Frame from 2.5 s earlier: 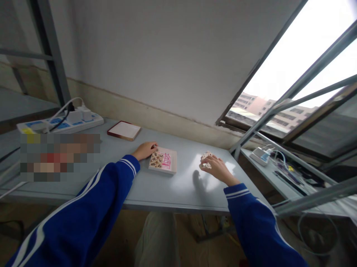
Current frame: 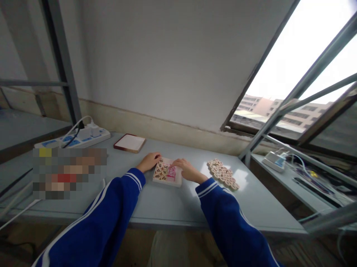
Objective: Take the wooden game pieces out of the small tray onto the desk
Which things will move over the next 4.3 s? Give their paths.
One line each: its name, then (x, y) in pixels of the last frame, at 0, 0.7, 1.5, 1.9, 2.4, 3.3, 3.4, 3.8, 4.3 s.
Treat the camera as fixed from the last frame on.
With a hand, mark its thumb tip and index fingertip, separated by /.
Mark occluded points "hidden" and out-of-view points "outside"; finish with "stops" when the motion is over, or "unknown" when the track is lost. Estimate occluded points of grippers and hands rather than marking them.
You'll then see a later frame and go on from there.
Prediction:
round wooden game piece: (160, 177) (160, 177) (160, 177) (160, 177) (160, 177) (160, 177) (160, 177) (162, 176) (207, 175)
round wooden game piece: (165, 169) (172, 164) (209, 163) hidden hidden hidden hidden hidden hidden
right hand: (184, 171)/(173, 167) (173, 168)/(173, 162) (208, 162)/(206, 162) (168, 171)/(166, 166) (165, 177)/(162, 172) (183, 175)/(180, 169) (173, 181)/(171, 174) (160, 181)/(159, 174) (206, 172)/(206, 170)

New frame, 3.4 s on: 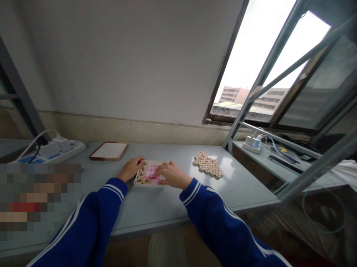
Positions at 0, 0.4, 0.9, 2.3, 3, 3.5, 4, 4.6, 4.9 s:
round wooden game piece: (142, 171) (142, 171) (142, 171) (142, 171) (142, 171) (142, 171) (146, 180) (204, 179) (205, 172)
round wooden game piece: (144, 168) (144, 168) (144, 168) (147, 169) (191, 170) hidden hidden hidden hidden
round wooden game piece: (143, 181) (143, 179) (190, 169) hidden hidden hidden hidden hidden hidden
left hand: (144, 161)/(145, 162) (144, 162)/(145, 163) (145, 162)/(146, 164) (147, 163)/(149, 169) (149, 169)/(150, 168) (150, 169)/(149, 168) stops
right hand: (157, 182)/(154, 175) (143, 185)/(141, 178) (189, 166)/(190, 164) (148, 174)/(148, 170) (190, 172)/(191, 167) (199, 172)/(196, 167) (152, 182)/(149, 179) (204, 177)/(203, 176) (208, 174)/(206, 172)

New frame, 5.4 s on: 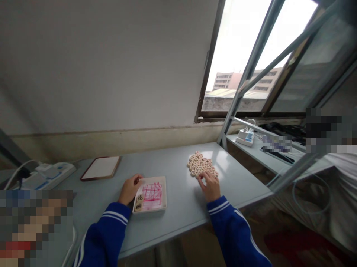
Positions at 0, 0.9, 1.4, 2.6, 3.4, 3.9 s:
round wooden game piece: (138, 207) (138, 207) (138, 207) (138, 207) (138, 207) (214, 182)
right hand: (197, 177)/(197, 180) (142, 205)/(142, 196) (143, 201)/(144, 194) (173, 194)/(168, 191) (137, 210)/(136, 200) (215, 184)/(215, 180)

